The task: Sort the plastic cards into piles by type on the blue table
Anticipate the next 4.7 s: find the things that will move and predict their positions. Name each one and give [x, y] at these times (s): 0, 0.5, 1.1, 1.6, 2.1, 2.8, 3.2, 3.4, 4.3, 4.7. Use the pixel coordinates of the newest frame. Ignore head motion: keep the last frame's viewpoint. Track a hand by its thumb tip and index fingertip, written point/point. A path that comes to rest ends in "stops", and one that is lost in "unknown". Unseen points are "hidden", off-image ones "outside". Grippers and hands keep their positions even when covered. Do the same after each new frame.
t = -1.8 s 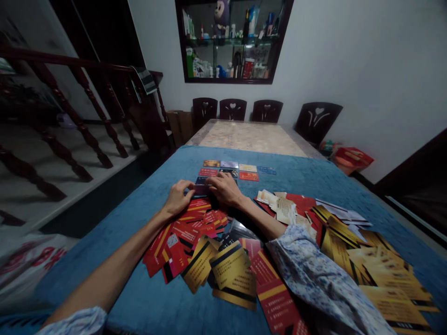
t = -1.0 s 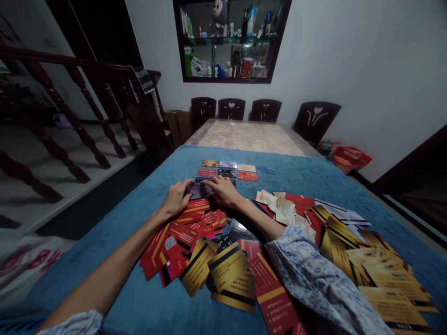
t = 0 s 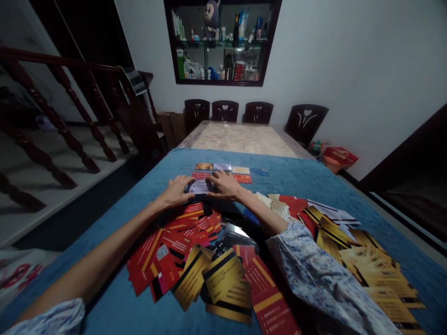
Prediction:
pale lavender card: [200, 187] [212, 176] [222, 167] stops
left hand: [193, 195]/[196, 182] [204, 184]/[209, 174] [214, 172]/[217, 168] [214, 170]/[218, 167] [213, 170]/[218, 168] [214, 170]/[218, 169] [212, 169]/[219, 167] [208, 170]/[216, 166] [190, 193]/[194, 192] [186, 204]/[189, 203]
right hand: [207, 195]/[206, 180] [220, 185]/[218, 175] [229, 174]/[228, 167] [229, 172]/[228, 166] [230, 171]/[229, 168] [229, 172]/[227, 168] [230, 172]/[225, 166] [230, 172]/[224, 164] [216, 186]/[210, 183] [201, 208]/[197, 201]

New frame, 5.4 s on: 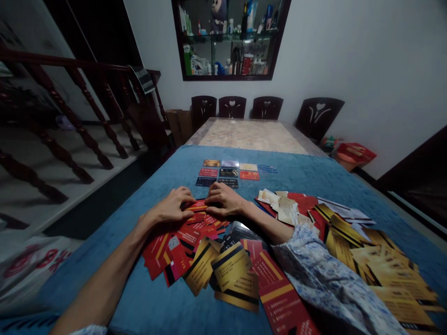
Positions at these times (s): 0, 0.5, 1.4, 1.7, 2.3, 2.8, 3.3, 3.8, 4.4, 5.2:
red card: [199, 204] [197, 199] [197, 194] [199, 194] [200, 192] [199, 192] [201, 193] [202, 190] [217, 179] [247, 179]
left hand: [193, 213]/[196, 207] [186, 202]/[192, 204] [187, 199]/[195, 189] [188, 199]/[197, 189] [190, 199]/[197, 184] [191, 200]/[196, 184] [192, 200]/[197, 186] [193, 197]/[198, 184] [208, 185]/[213, 173] [238, 184]/[240, 178]
right hand: [205, 211]/[204, 209] [206, 197]/[202, 197] [211, 195]/[201, 188] [210, 198]/[200, 187] [208, 198]/[201, 184] [207, 200]/[204, 184] [207, 203]/[205, 187] [209, 199]/[207, 184] [226, 185]/[224, 174] [255, 187]/[253, 182]

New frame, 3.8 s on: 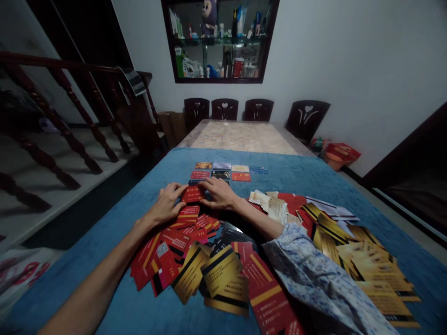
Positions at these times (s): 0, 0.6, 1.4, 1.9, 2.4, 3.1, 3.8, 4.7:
red card: [193, 194] [209, 185] [242, 183] [245, 183] [246, 183] [247, 186] [250, 189] [250, 189]
left hand: [184, 201]/[189, 187] [199, 189]/[204, 176] [229, 187]/[232, 180] [234, 190]/[233, 185] [233, 190]/[233, 187] [233, 190]/[232, 190] [234, 191]/[236, 190] [267, 208]/[279, 208]
right hand: [200, 202]/[198, 187] [217, 188]/[215, 177] [247, 188]/[245, 184] [248, 190]/[248, 186] [248, 190]/[249, 188] [250, 192]/[250, 192] [252, 194]/[252, 197] [289, 204]/[280, 202]

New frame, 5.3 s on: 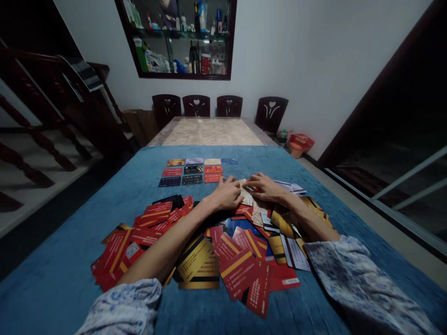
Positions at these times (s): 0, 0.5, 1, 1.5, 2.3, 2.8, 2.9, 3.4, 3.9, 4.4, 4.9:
black card with gold lettering: hidden hidden hidden hidden [239, 188] [236, 186] [236, 185] [237, 184] [236, 184] [229, 183] [209, 174]
left hand: [243, 198]/[239, 200] [248, 209]/[238, 197] [243, 209]/[237, 200] [240, 206]/[238, 204] [227, 189]/[232, 193] [225, 185]/[234, 179] [225, 185]/[233, 178] [225, 183]/[232, 178] [224, 184]/[230, 178] [219, 189]/[222, 180] [199, 180]/[203, 172]
right hand: [248, 192]/[242, 189] [246, 197]/[246, 194] [244, 198]/[244, 192] [244, 203]/[241, 196] [244, 187]/[240, 188] [246, 185]/[238, 179] [247, 185]/[238, 179] [243, 192]/[237, 176] [242, 191]/[238, 176] [235, 189]/[232, 176] [217, 181]/[214, 169]

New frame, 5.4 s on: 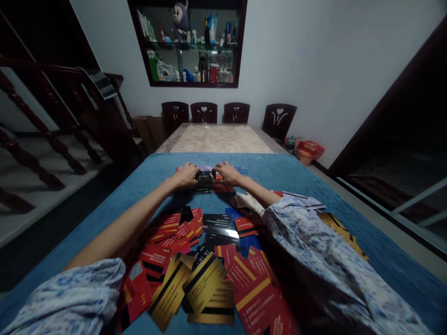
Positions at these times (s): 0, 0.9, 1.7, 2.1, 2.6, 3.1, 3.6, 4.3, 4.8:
black card with white lettering: [217, 221] [217, 221] [217, 221] [217, 221] [217, 221] [217, 221] [216, 213] [218, 213] [216, 207]
left hand: [195, 182]/[200, 175] [193, 183]/[197, 179] [190, 182]/[197, 179] [191, 182]/[198, 179] [210, 199]/[210, 193] [216, 215]/[213, 205] [211, 206]/[211, 203] [209, 217]/[213, 213] [205, 205]/[210, 207]
right hand: [214, 183]/[212, 174] [211, 183]/[210, 179] [211, 183]/[210, 178] [218, 181]/[213, 177] [223, 191]/[220, 187] [222, 202]/[218, 198] [220, 217]/[216, 208] [221, 215]/[218, 209] [221, 203]/[218, 204]

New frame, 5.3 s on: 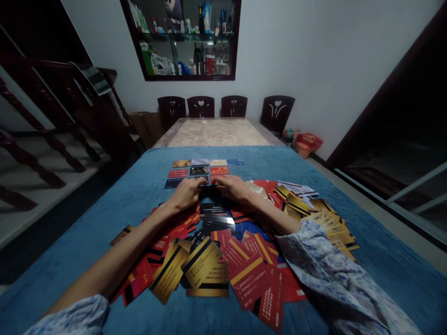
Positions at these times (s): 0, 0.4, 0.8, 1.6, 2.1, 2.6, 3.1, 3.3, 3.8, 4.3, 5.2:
black card with white lettering: [209, 191] [211, 189] [210, 189] [207, 190] [200, 184] [197, 178] [198, 178] [198, 178] [199, 179] [199, 179] [194, 183]
left hand: [199, 191]/[207, 186] [200, 196]/[205, 186] [201, 196]/[205, 186] [201, 197]/[203, 186] [191, 191]/[196, 182] [188, 186]/[193, 178] [188, 187]/[193, 182] [188, 187]/[193, 182] [188, 187]/[194, 183] [188, 188]/[194, 184] [171, 198]/[176, 196]
right hand: [216, 187]/[212, 184] [218, 195]/[211, 182] [218, 197]/[210, 182] [214, 197]/[212, 184] [208, 191]/[205, 179] [206, 185]/[203, 176] [208, 186]/[207, 180] [208, 186]/[206, 181] [208, 185]/[205, 180] [208, 186]/[204, 180] [197, 187]/[192, 185]

